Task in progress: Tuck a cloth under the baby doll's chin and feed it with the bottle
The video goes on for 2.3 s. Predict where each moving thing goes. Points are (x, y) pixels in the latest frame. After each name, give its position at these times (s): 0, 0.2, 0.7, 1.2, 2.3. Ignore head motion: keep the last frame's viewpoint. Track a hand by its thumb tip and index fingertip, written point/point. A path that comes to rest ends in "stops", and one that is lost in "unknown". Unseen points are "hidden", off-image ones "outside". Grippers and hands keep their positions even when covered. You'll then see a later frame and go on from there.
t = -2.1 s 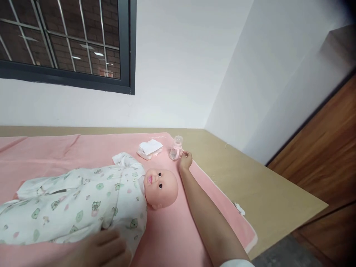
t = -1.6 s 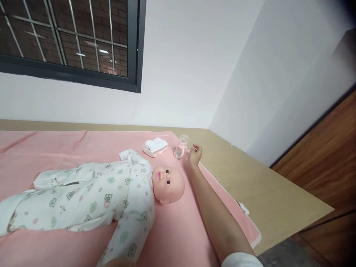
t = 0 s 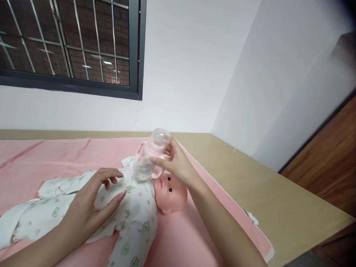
baby bottle with pink collar: (149, 162) (116, 191) (112, 180) (88, 152) (82, 159)
clear plastic bottle cap: (160, 139) (132, 167) (163, 143) (181, 160) (181, 161)
left hand: (119, 189)/(121, 178) (123, 198)/(116, 167) (118, 181)/(112, 159) (97, 153)/(85, 140) (88, 162)/(81, 153)
right hand: (148, 160)/(156, 140) (111, 205)/(125, 162) (150, 152)/(154, 140) (179, 161)/(183, 158) (179, 159)/(188, 154)

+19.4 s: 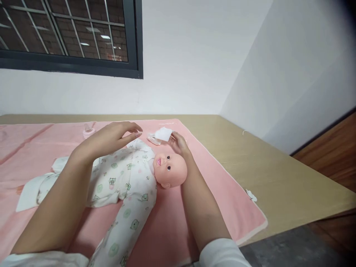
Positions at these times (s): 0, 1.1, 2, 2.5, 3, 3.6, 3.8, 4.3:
white cloth: (163, 134) (139, 150) (141, 146) (133, 165) (150, 169) (147, 168) (147, 167) (149, 162)
left hand: (142, 134)/(141, 134) (142, 142)/(147, 121) (144, 144)/(140, 141) (145, 160)/(129, 155) (153, 164)/(146, 161) (151, 161)/(144, 157) (151, 160)/(143, 156) (153, 155)/(148, 156)
right hand: (171, 132)/(172, 133) (133, 156)/(144, 144) (145, 133)/(147, 126) (162, 140)/(162, 138) (165, 143)/(167, 143) stops

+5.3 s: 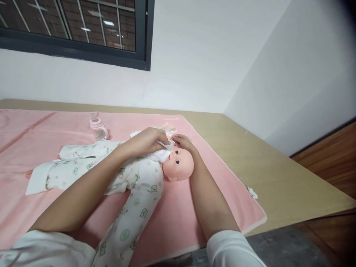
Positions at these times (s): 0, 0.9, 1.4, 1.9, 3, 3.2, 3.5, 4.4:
white cloth: (161, 154) (161, 154) (158, 152) (159, 162) (157, 156) (159, 155) (160, 154) (163, 158)
left hand: (163, 146)/(167, 151) (163, 147)/(165, 150) (161, 146)/(161, 149) (162, 157)/(155, 153) (159, 149)/(157, 151) (161, 149)/(160, 152) (161, 147)/(166, 150) (165, 151)/(169, 154)

